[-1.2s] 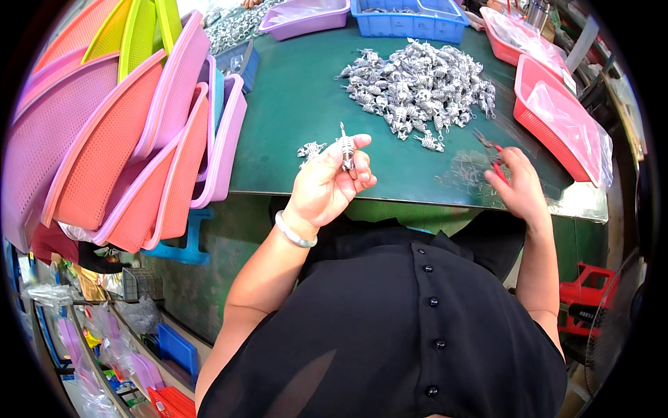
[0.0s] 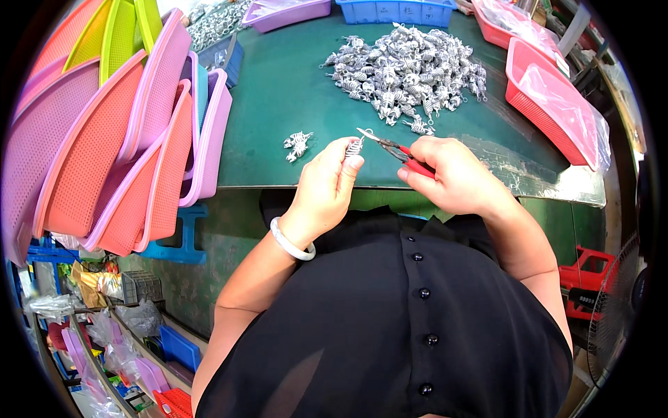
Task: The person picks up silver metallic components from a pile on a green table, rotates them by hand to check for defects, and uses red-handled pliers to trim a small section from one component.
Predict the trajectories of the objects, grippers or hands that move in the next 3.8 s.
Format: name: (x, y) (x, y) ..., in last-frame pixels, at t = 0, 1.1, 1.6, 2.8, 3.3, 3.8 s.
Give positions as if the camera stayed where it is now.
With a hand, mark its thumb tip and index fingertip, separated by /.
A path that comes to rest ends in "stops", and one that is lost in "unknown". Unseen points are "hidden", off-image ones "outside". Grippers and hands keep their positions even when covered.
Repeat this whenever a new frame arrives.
silver metal component: (354, 148) (334, 166) (308, 200) (294, 215) (309, 210) (344, 204)
red-handled pliers: (402, 155) (429, 149) (507, 153) stops
handful of silver components: hidden hidden hidden (135, 232) (161, 222) (224, 233)
left hand: (358, 156)/(357, 143) (336, 172)/(340, 168) (308, 214)/(307, 184) (131, 255)/(123, 232) (150, 224)/(150, 219) (212, 225)/(221, 218)
right hand: (406, 177)/(422, 173) (428, 164)/(435, 146) (402, 161)/(392, 132) (286, 191)/(286, 207) (303, 185)/(301, 201) (334, 179)/(330, 195)

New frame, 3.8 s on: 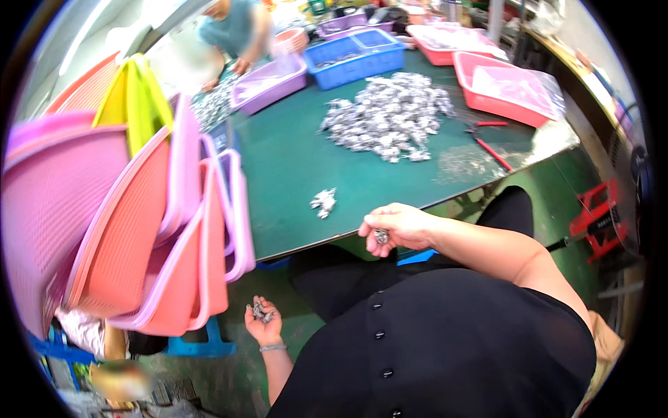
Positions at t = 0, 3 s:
left hand: (247, 307)/(254, 298) (170, 355)/(178, 351)
right hand: (367, 219)/(367, 234) (464, 34)/(453, 20)

